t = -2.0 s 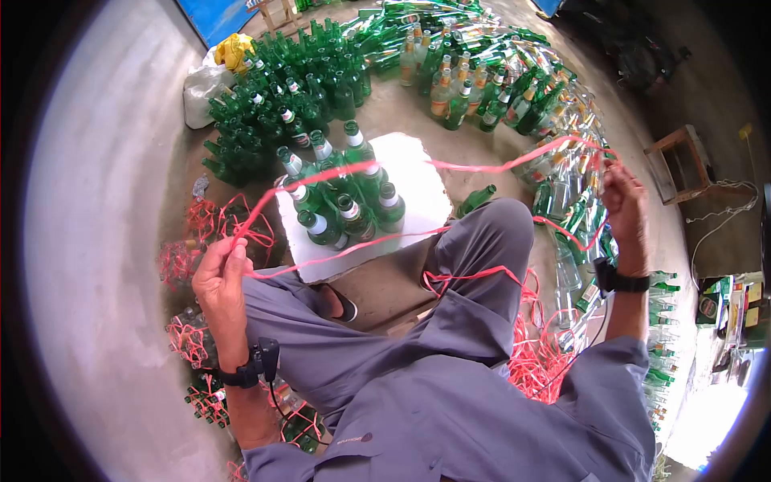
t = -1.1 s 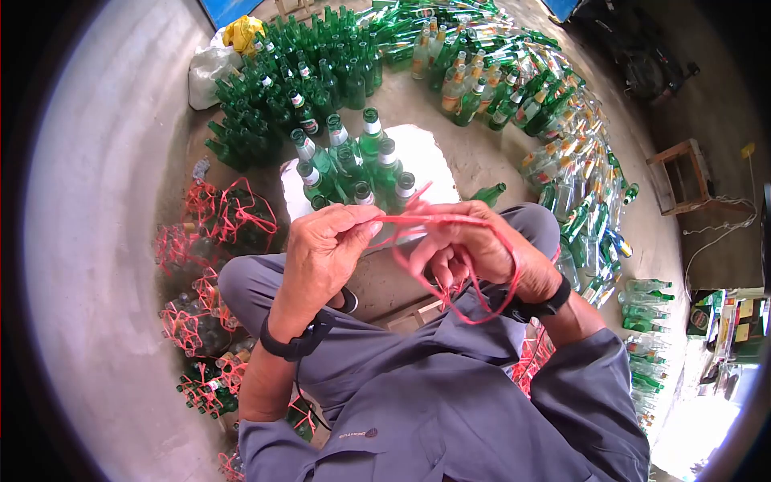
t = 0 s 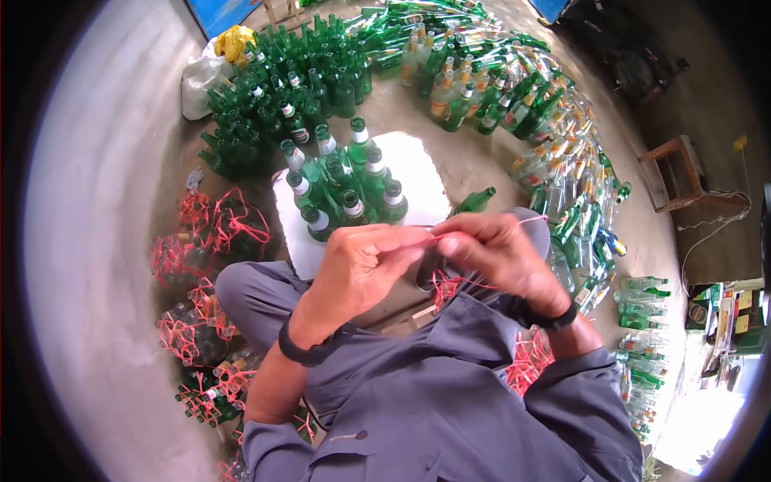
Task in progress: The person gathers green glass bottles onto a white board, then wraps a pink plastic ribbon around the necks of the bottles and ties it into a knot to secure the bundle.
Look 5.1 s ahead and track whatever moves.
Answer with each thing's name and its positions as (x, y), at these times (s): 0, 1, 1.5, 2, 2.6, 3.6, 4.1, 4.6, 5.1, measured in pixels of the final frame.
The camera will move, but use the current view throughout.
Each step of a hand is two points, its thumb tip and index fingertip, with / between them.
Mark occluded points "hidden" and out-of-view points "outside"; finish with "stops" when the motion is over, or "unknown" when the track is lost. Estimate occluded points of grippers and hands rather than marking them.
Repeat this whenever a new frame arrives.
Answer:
pink plastic ribbon: (434, 237) (444, 231) (407, 257) (397, 252) (444, 219) (401, 209) (369, 264) (403, 259) (493, 266)
left hand: (412, 250)/(419, 236) (282, 265)/(287, 262) (397, 270)/(398, 268) (373, 274)/(373, 276) (323, 265)/(327, 262) (161, 257)/(161, 254) (175, 254)/(180, 256) (397, 280)/(384, 281) (393, 298)/(383, 292)
right hand: (442, 242)/(433, 242) (638, 208)/(633, 209) (421, 278)/(409, 254) (437, 248)/(436, 247) (591, 175)/(586, 179) (617, 170)/(611, 178) (604, 218)/(598, 222) (407, 308)/(396, 267) (388, 300)/(383, 265)

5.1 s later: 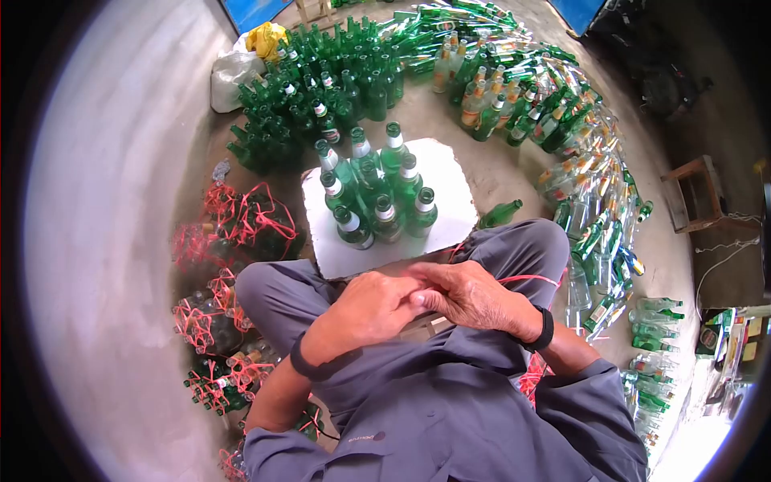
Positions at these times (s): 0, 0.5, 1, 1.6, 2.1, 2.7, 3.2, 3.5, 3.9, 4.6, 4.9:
pink plastic ribbon: (520, 278) (471, 223) (459, 240) (402, 259) (366, 177) (348, 132) (359, 137) (440, 217) (445, 233) (455, 254) (448, 254)
left hand: (422, 303)/(412, 297) (368, 265)/(365, 269) (345, 252)/(344, 256) (352, 265)/(356, 265) (245, 210)/(249, 218) (263, 143)/(274, 141) (310, 203)/(314, 207) (318, 213)/(322, 217) (338, 237)/(346, 239) (350, 249)/(357, 252) (355, 254)/(361, 257)
right hand: (418, 304)/(414, 271) (601, 186)/(594, 194) (606, 205)/(611, 202) (456, 263)/(455, 275) (506, 166)/(509, 178) (418, 109)/(409, 121) (421, 154)/(423, 163) (427, 160)/(425, 168) (443, 194)/(448, 198) (449, 244)/(450, 243) (420, 238)/(420, 233)

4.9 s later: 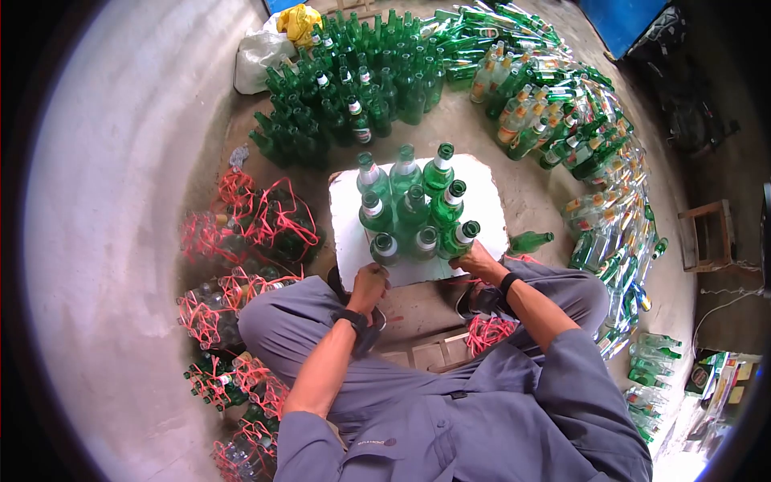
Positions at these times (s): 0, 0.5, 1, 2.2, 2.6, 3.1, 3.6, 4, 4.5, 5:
pink plastic ribbon: (477, 283) (386, 317) (385, 318) (395, 263) (410, 261) (421, 283) (415, 281) (410, 276) (405, 274) (403, 275)
right hand: (451, 262)/(451, 257) (451, 256)/(447, 250) (446, 254)/(446, 253) (440, 259)/(437, 248) (439, 268)/(443, 267) (400, 315)/(407, 315) (378, 331)/(367, 324) (395, 289)/(390, 290) (393, 284)/(385, 284) (389, 286)/(387, 286)

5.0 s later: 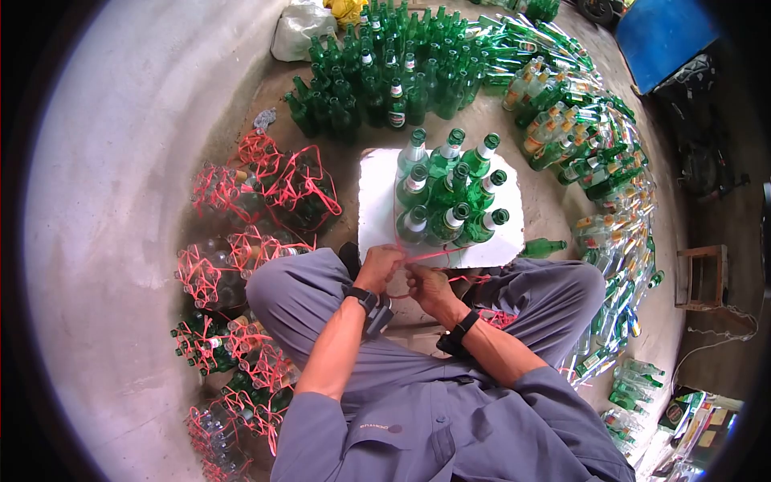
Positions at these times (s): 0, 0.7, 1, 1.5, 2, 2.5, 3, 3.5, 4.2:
pink plastic ribbon: (428, 255) (427, 256) (426, 258) (426, 258) (427, 251) (416, 246) (419, 247) (406, 254) (405, 256)
left hand: (404, 254)/(403, 257) (408, 258)/(408, 255) (401, 258)/(406, 257) (405, 260)/(407, 257) (401, 260)/(408, 258) (406, 258)/(409, 258) (402, 257)/(401, 265) (393, 246)/(396, 247) (385, 227)/(386, 229)
right hand: (412, 265)/(409, 265) (412, 265)/(410, 267) (413, 264)/(412, 271) (412, 262)/(408, 270) (412, 256)/(413, 267) (414, 251)/(414, 259) (418, 259)/(416, 254) (406, 264)/(403, 269) (423, 255)/(425, 257)

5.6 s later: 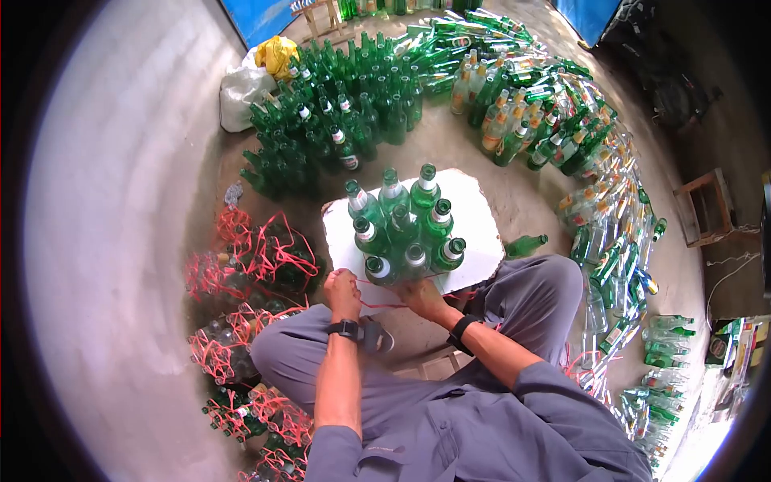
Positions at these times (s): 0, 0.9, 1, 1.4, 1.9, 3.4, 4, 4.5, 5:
pink plastic ribbon: (376, 287) (384, 287) (385, 287) (384, 289) (387, 292) (391, 294) (386, 291) (374, 293) (369, 292)
left hand: (351, 275)/(346, 273) (369, 284)/(364, 277) (368, 285)/(366, 277) (363, 276)/(360, 274) (367, 289)/(369, 287) (375, 290)/(380, 291) (380, 296)/(384, 289) (380, 301)/(389, 300) (383, 302)/(386, 295)
right hand: (396, 292)/(398, 289) (394, 294)/(398, 299) (394, 294)/(398, 299) (399, 292)/(404, 295) (398, 301)/(400, 303) (401, 300)/(411, 304) (385, 316)/(392, 315) (365, 299)/(374, 309) (360, 318)/(361, 311)

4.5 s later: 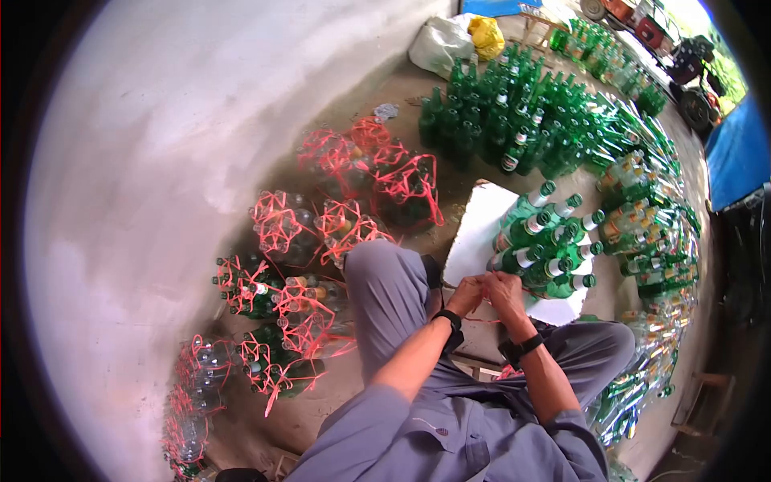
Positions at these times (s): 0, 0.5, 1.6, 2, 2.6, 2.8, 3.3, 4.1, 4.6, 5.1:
left hand: (488, 285)/(494, 289) (493, 286)/(498, 283) (488, 276)/(491, 277) (488, 277)/(490, 276) (486, 269)/(493, 275) (487, 268)/(492, 270) (490, 272)/(488, 273) (494, 280)/(493, 278) (494, 282)/(493, 280) (467, 267)/(467, 262)
right hand: (488, 274)/(485, 287) (476, 286)/(474, 281) (492, 288)/(490, 277) (491, 289)/(490, 279) (491, 288)/(488, 279) (489, 288)/(484, 281) (492, 290)/(486, 283) (498, 279)/(492, 290) (500, 282)/(495, 285) (513, 283)/(511, 287)

